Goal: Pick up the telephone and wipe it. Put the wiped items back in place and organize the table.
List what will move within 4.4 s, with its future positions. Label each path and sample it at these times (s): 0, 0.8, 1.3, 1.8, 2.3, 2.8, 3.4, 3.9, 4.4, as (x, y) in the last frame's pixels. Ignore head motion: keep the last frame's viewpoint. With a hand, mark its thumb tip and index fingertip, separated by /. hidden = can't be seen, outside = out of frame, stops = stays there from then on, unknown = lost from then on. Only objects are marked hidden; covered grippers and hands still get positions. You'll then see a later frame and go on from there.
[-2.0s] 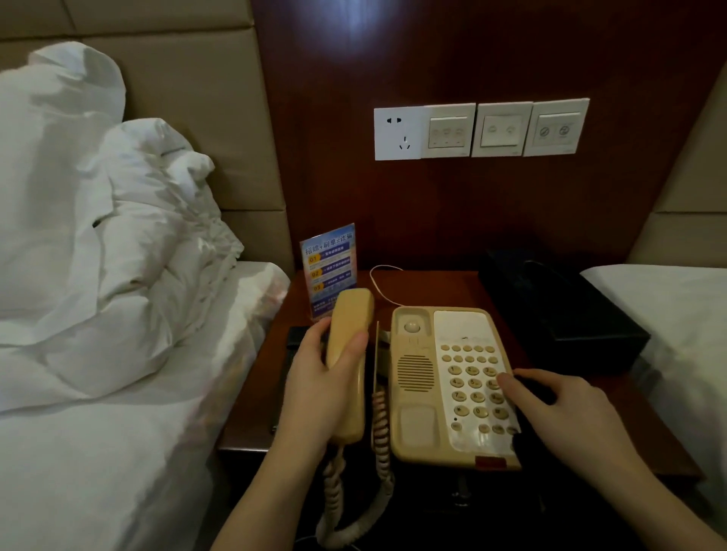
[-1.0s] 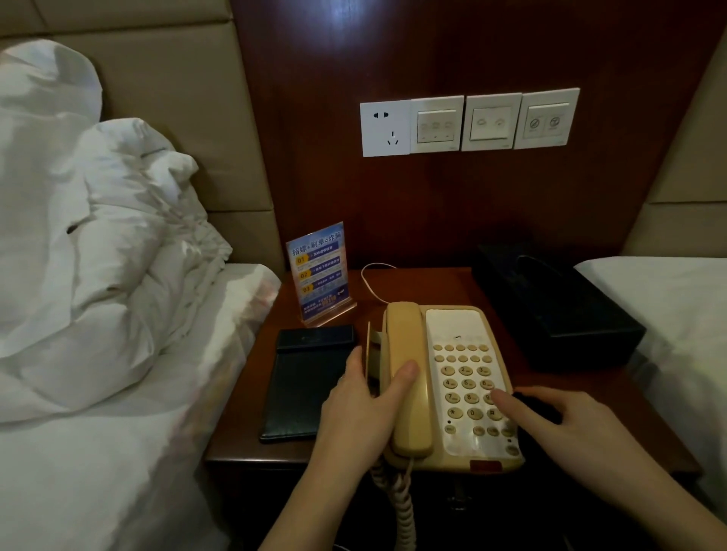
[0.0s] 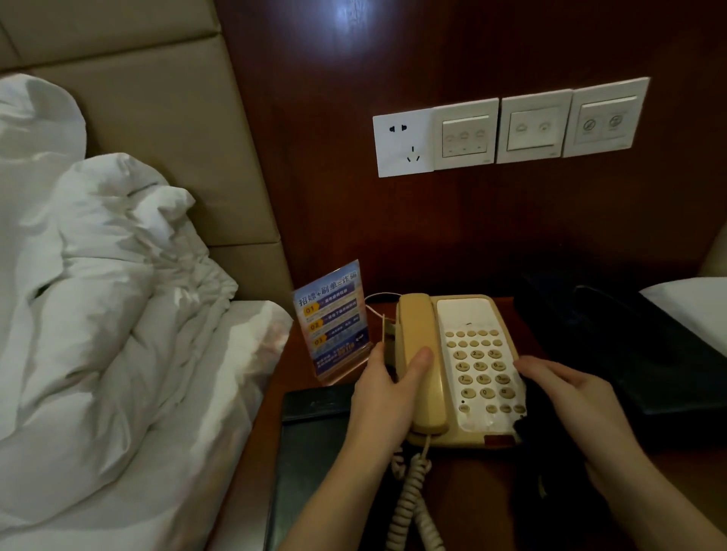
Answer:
beige telephone base: (459, 370) (472, 378) (472, 378) (472, 378) (472, 378) (472, 378) (472, 378) (472, 378) (410, 362)
blue acrylic sign stand: (334, 322) (343, 316) (435, 353) (594, 480) (608, 446) (636, 432) stops
black leather notepad holder: (312, 454) (312, 454) (312, 454) (312, 454) (312, 454) (327, 464) (329, 454) (371, 446) (493, 417)
left hand: (426, 345)/(395, 330) (346, 321)/(338, 326) (448, 370)/(441, 354) (574, 475)/(565, 460) (480, 446)/(467, 437) (344, 492)/(260, 435) (334, 458)/(318, 449) (340, 441)/(352, 429) (398, 374)/(389, 371)
right hand: (514, 361)/(513, 356) (502, 376)/(519, 357) (575, 400)/(560, 389) (678, 500)/(668, 483) (718, 503)/(713, 462) (381, 527)/(396, 498) (361, 500)/(377, 460) (435, 507)/(446, 493) (553, 469)/(569, 468)

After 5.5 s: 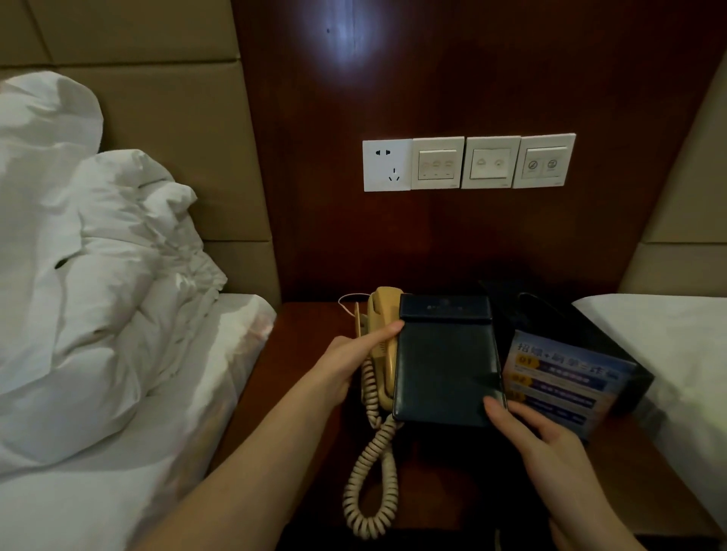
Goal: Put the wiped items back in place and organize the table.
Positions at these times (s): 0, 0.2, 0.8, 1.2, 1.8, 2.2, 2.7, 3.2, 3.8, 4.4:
beige telephone base: (384, 347) (377, 350) (313, 336) (318, 334) (322, 326) stops
beige telephone handset: (387, 339) (380, 344) (284, 324) (285, 323) (288, 312) (289, 318) stops
blue acrylic sign stand: (561, 384) (561, 384) (561, 384) (561, 384) (561, 384) (561, 384) (551, 398) (513, 383) (436, 392) (420, 421)
black leather notepad holder: (448, 360) (438, 363) (377, 346) (383, 344) (399, 363) (419, 415) (439, 462) (452, 479) stops
left hand: (403, 327)/(380, 348) (388, 335)/(370, 353) (297, 307)/(281, 327) (297, 302)/(279, 325) (302, 307)/(268, 296) (413, 420)/(393, 404) (438, 441)/(385, 383) (498, 395)/(489, 388) (429, 407)/(429, 423) (451, 373)/(420, 355)
right hand: (480, 395)/(491, 401) (472, 398)/(476, 401) (415, 371)/(427, 374) (421, 365)/(431, 369) (437, 387)/(447, 389) (459, 426)/(456, 437) (568, 431)/(566, 433) (570, 409)/(573, 403) (545, 392)/(550, 355) (538, 384)/(544, 346)

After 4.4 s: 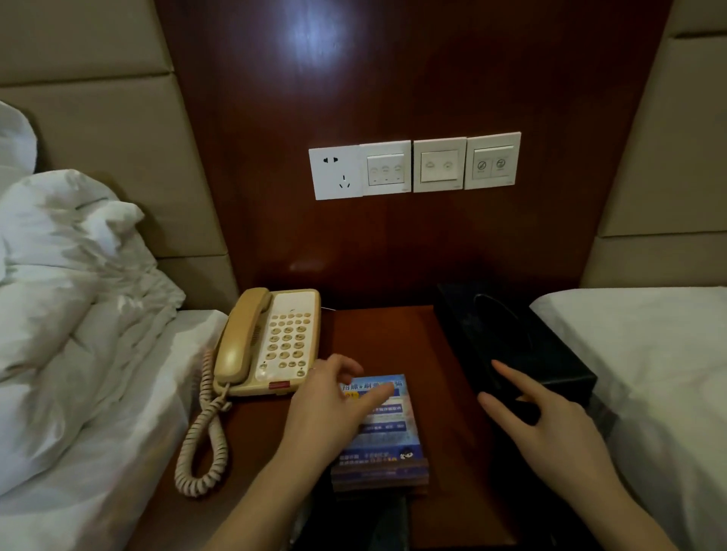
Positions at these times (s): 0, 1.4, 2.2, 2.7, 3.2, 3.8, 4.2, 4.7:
blue acrylic sign stand: (381, 432) (357, 444) (357, 444) (357, 444) (357, 444) (374, 443) (364, 422) (429, 330)
black tissue box: (511, 343) (477, 328) (422, 311) (404, 311) (391, 308) stops
left hand: (394, 385)/(366, 368) (457, 322)/(434, 319) (394, 311)/(354, 309) (385, 332)/(377, 299) (361, 326)/(359, 293) (342, 402)/(313, 402) (361, 435)/(319, 378) (402, 351)/(403, 336)
right hand: (478, 393)/(488, 352) (506, 357)/(520, 361) (381, 334)/(396, 313) (405, 327)/(421, 292) (426, 321)/(439, 291) (420, 407)/(422, 389) (379, 423)/(386, 402) (451, 344)/(445, 332)

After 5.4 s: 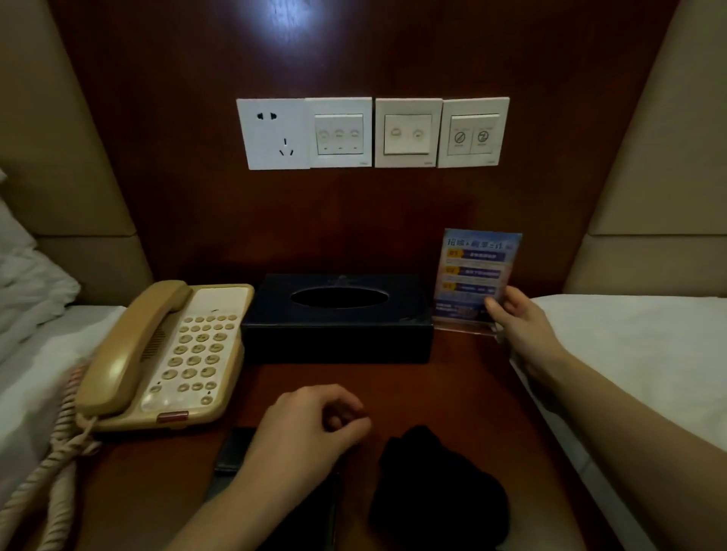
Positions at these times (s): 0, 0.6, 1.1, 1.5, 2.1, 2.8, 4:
blue acrylic sign stand: (474, 281) (462, 275) stops
black leather notepad holder: (290, 506) (276, 520) (306, 501) (457, 430) (521, 424) (493, 426) (508, 441)
dark cleaning cloth: (437, 491) (437, 491) (437, 491) (437, 491) (396, 518) (407, 524) (407, 524)
left hand: (375, 416)/(367, 408) (313, 476)/(295, 424) (305, 414)/(285, 380) (416, 380)/(373, 313) (411, 526)/(409, 473) (488, 482)/(467, 404) (510, 492)/(469, 403)
right hand: (488, 300)/(483, 286) (482, 306)/(483, 284) (343, 381)/(335, 370) (465, 429)/(475, 355) (526, 409)/(544, 373) (489, 407)/(504, 386) (477, 313)/(492, 294)

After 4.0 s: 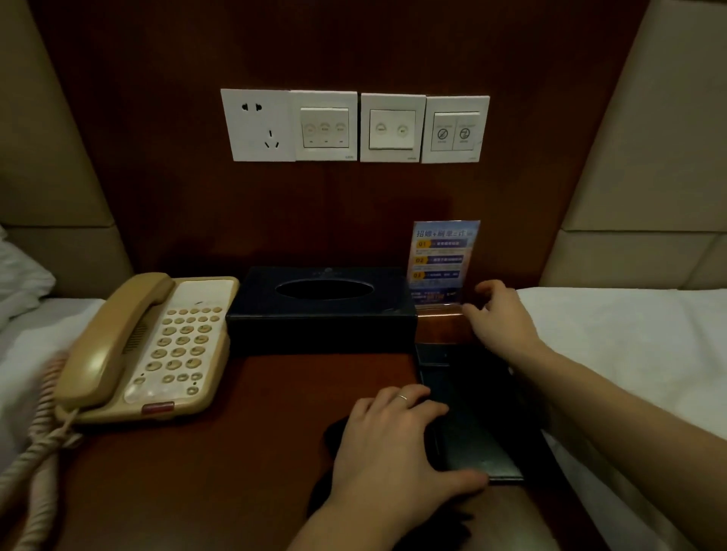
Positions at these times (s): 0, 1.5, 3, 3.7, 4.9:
dark cleaning cloth: (392, 500) outside (165, 521) outside outside
left hand: (488, 468)/(451, 388) outside outside/(102, 460) outside/(2, 401) outside
right hand: (458, 304)/(473, 286) outside/(132, 538) outside/(188, 521) outside/(346, 470) outside

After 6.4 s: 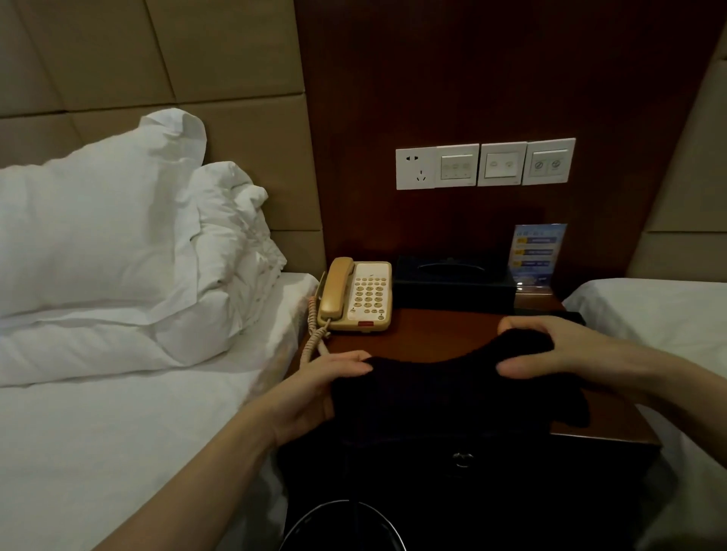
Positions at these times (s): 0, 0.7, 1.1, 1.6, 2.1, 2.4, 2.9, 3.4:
dark cleaning cloth: (449, 398) (454, 391) (429, 381) (407, 369) (362, 369) (354, 374) (354, 390) (354, 390)
left hand: (383, 370)/(392, 370) (441, 377)/(454, 373) (419, 367)/(431, 348) (387, 367)/(376, 323) (356, 364)/(327, 322) (348, 373)/(344, 336) (333, 417)/(330, 378) (335, 422)/(332, 382)
right hand: (512, 370)/(496, 360) (438, 326)/(442, 305) (436, 389)/(427, 357) (400, 340)/(401, 330) (357, 368)/(363, 341) (352, 382)/(358, 347) (361, 409)/(364, 368) (367, 406)/(368, 379)

